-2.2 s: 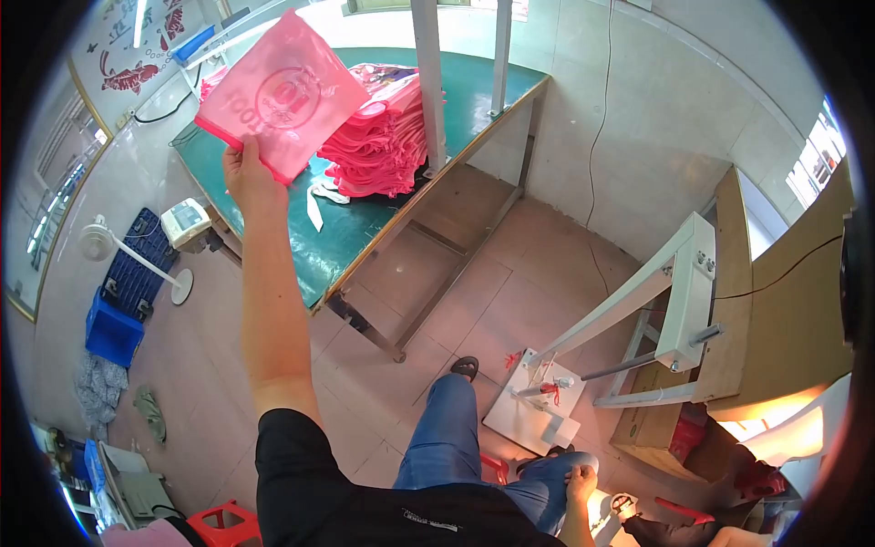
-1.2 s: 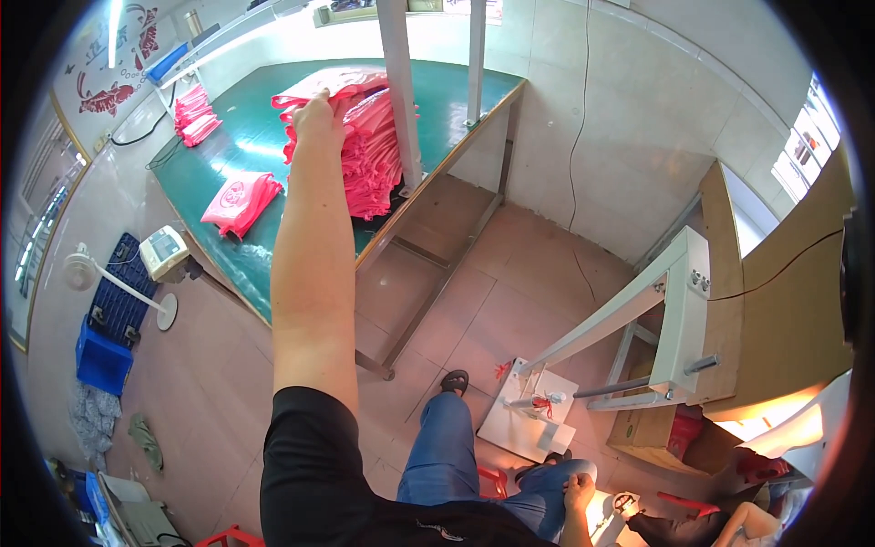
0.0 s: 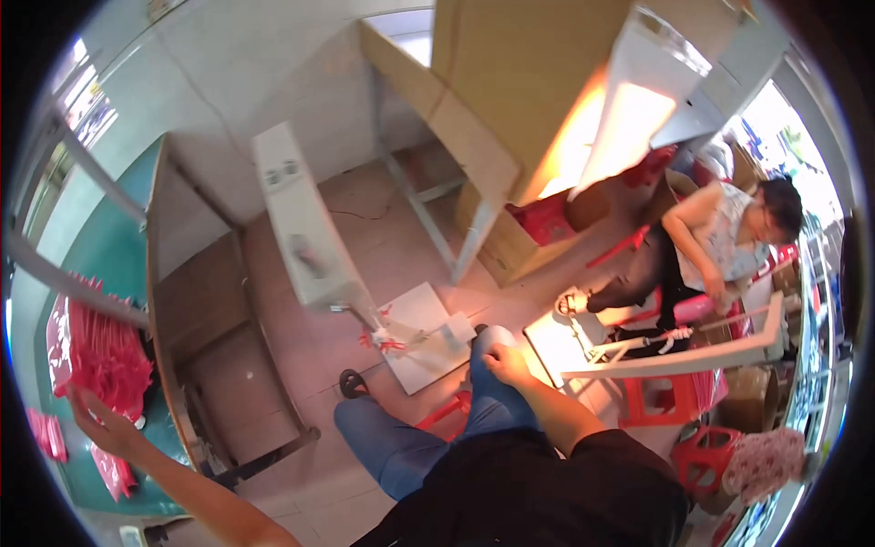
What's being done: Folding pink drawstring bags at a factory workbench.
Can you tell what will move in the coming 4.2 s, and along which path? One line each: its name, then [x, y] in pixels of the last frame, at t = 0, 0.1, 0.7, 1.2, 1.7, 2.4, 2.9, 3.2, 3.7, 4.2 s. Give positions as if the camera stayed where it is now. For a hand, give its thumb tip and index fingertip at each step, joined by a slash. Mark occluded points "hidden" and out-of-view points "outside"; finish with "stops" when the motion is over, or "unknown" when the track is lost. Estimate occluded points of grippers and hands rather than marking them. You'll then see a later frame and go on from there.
pink printed plastic bag: hidden hidden hidden hidden hidden hidden hidden hidden [579, 236] [515, 376]
left hand: [86, 387]/[76, 383] [185, 412]/[174, 401] [386, 443]/[362, 428] [383, 449]/[357, 434] [386, 450]/[356, 438] [386, 447]/[356, 435] [383, 446]/[353, 434] [381, 442]/[353, 429] [414, 416]/[397, 398] [493, 366]/[494, 349]
right hand: [488, 355]/[492, 356] [487, 356]/[488, 357] [574, 183]/[576, 183] [599, 181]/[603, 175] [614, 170]/[613, 166] [610, 168]/[610, 163] [563, 163]/[564, 159] [577, 169]/[578, 171] [607, 243]/[606, 240] [555, 335]/[544, 325]

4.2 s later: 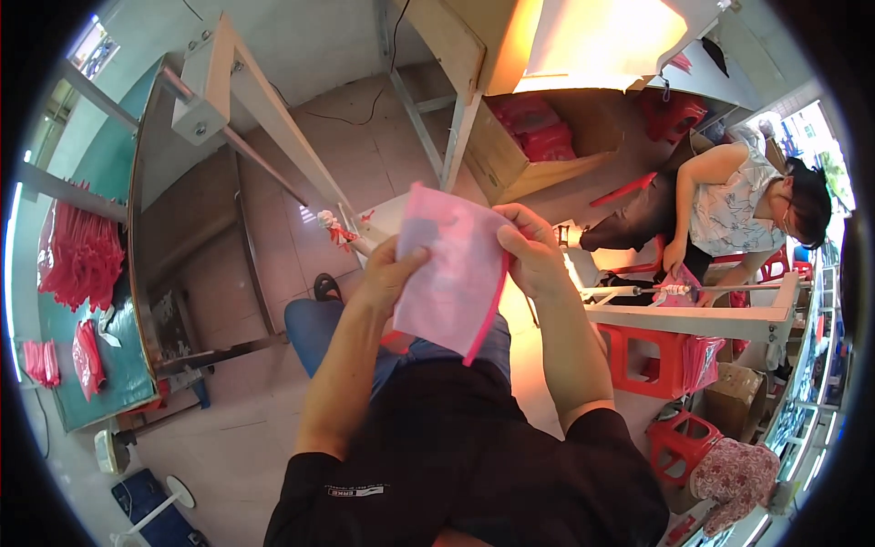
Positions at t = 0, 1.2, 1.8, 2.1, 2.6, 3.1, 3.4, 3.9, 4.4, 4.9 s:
pink printed plastic bag: [451, 271] [360, 319] [364, 337] [371, 351] [378, 347] [388, 342] [392, 340] [393, 338] [390, 333] [414, 335]
left hand: [428, 256]/[437, 240] [317, 322]/[301, 310] [359, 329]/[354, 324] [359, 338]/[353, 330] [360, 342]/[355, 331] [375, 340]/[377, 334] [379, 339]/[379, 332] [378, 348]/[377, 341] [361, 344]/[357, 338] [382, 330]/[378, 323]
right hand: [501, 226]/[491, 214] [405, 310]/[410, 300] [382, 328]/[369, 319] [386, 339]/[383, 329] [401, 338]/[406, 323] [400, 341]/[404, 327] [402, 342]/[408, 329] [411, 339]/[417, 328] [418, 330]/[425, 317] [418, 330]/[418, 313]

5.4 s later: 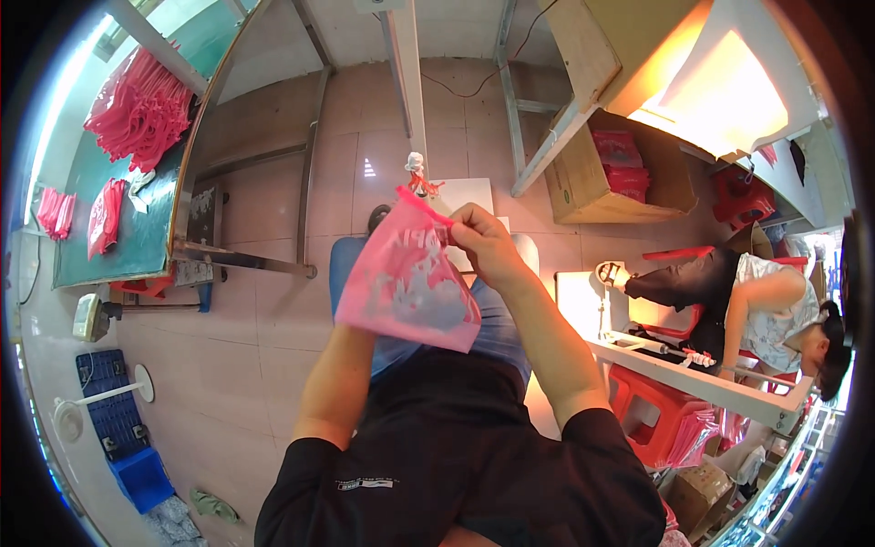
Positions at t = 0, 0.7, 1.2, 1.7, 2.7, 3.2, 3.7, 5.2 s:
pink printed plastic bag: [409, 276] [403, 237] [404, 228] [421, 196] [425, 207] [421, 187] [430, 190] [408, 146]
left hand: [406, 240]/[415, 223] [401, 220]/[411, 211] [407, 203]/[413, 192] [406, 168]/[411, 174] [411, 194]/[407, 195] [427, 186]/[419, 193] [425, 177]/[418, 182] [383, 121]/[388, 122]
right hand: [449, 229]/[446, 232] [445, 205]/[445, 214] [442, 187]/[437, 188] [433, 166]/[427, 171] [425, 193]/[431, 192] [430, 194]/[438, 197] [435, 200]/[441, 202] [434, 111]/[425, 120]

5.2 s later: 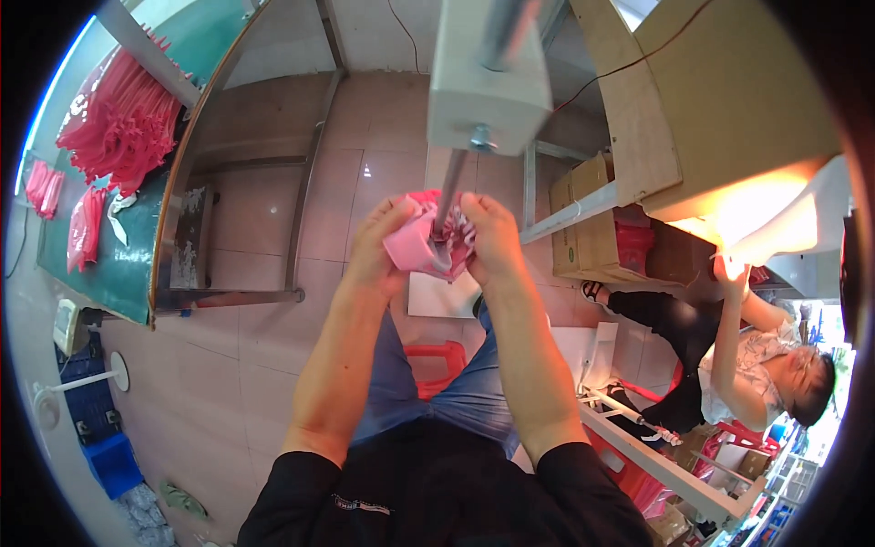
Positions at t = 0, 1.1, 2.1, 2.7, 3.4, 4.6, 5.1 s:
pink printed plastic bag: [431, 235] [447, 235] [451, 237] [448, 233] [444, 241] [450, 238] [451, 244]
left hand: [407, 203]/[413, 204] [429, 198]/[433, 194] [418, 164]/[412, 157] [431, 172]/[424, 159] [441, 197]/[438, 172] [429, 160]/[420, 155] [432, 173]/[425, 164]
right hand: [466, 192]/[454, 201] [458, 172]/[459, 168] [463, 175]/[458, 164] [464, 175]/[459, 155] [466, 160]/[455, 151] [465, 174]/[462, 171] [465, 179]/[463, 174]

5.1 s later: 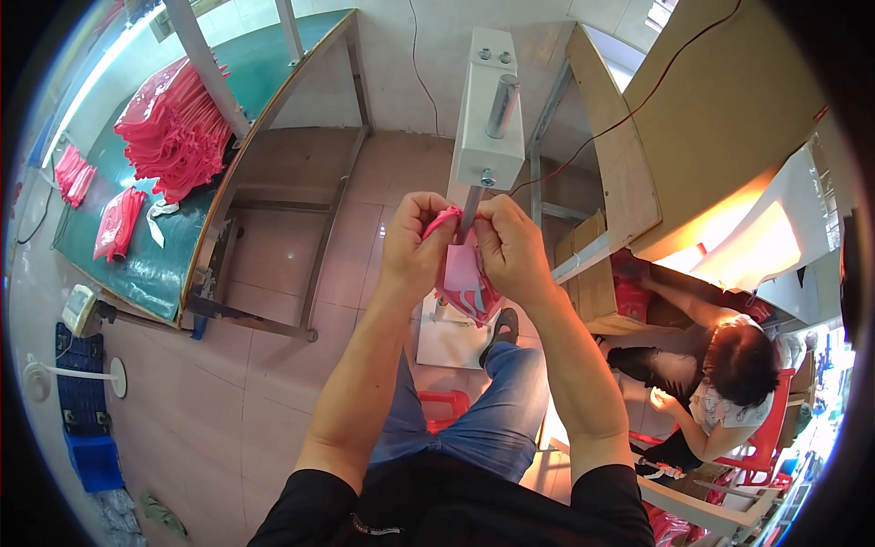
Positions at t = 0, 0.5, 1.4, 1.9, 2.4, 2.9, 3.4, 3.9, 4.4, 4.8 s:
left hand: [452, 214]/[447, 207] [457, 210]/[453, 207] [456, 210]/[453, 200] [448, 227]/[448, 215] [453, 242]/[452, 223] [451, 226]/[448, 214] [448, 218]/[445, 212] [445, 209]/[441, 203] [440, 203]/[437, 201] [452, 215]/[447, 202]
right hand: [477, 219]/[476, 215] [479, 219]/[478, 217] [480, 215]/[479, 210] [477, 206]/[475, 201] [473, 208]/[469, 207] [474, 207]/[471, 205] [477, 204]/[471, 200] [468, 205]/[462, 198] [471, 198]/[471, 199] [474, 198]/[473, 201]

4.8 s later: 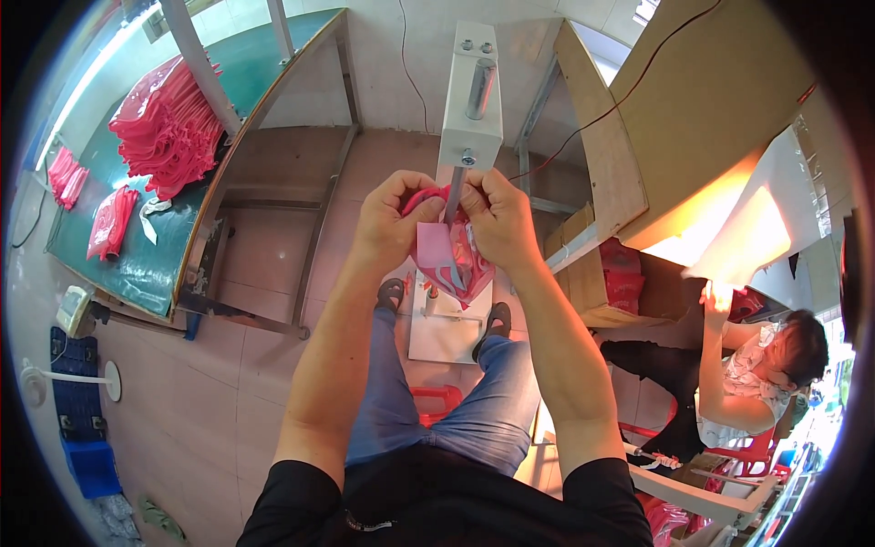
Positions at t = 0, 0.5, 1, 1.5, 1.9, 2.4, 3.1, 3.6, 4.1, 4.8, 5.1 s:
pink printed plastic bag: [450, 250] [449, 252] [449, 254] [448, 250] [457, 249] [451, 257] [448, 276] [440, 249] [435, 256] [431, 263] [436, 273]
left hand: [438, 202]/[433, 189] [442, 203]/[437, 194] [439, 199]/[434, 194] [424, 203]/[417, 197] [432, 216]/[427, 206] [426, 229]/[428, 224] [424, 255]/[425, 252] [423, 245]/[414, 229] [431, 269]/[433, 266] [431, 266]/[433, 257] [431, 273]/[428, 263]
right hand: [459, 184]/[459, 188] [460, 186]/[458, 190] [458, 190]/[459, 194] [468, 201]/[469, 194] [475, 211]/[475, 213] [463, 221]/[465, 231] [463, 242]/[467, 248] [457, 240]/[455, 246] [452, 248]/[451, 249] [449, 245]/[445, 250] [454, 257]/[452, 260]

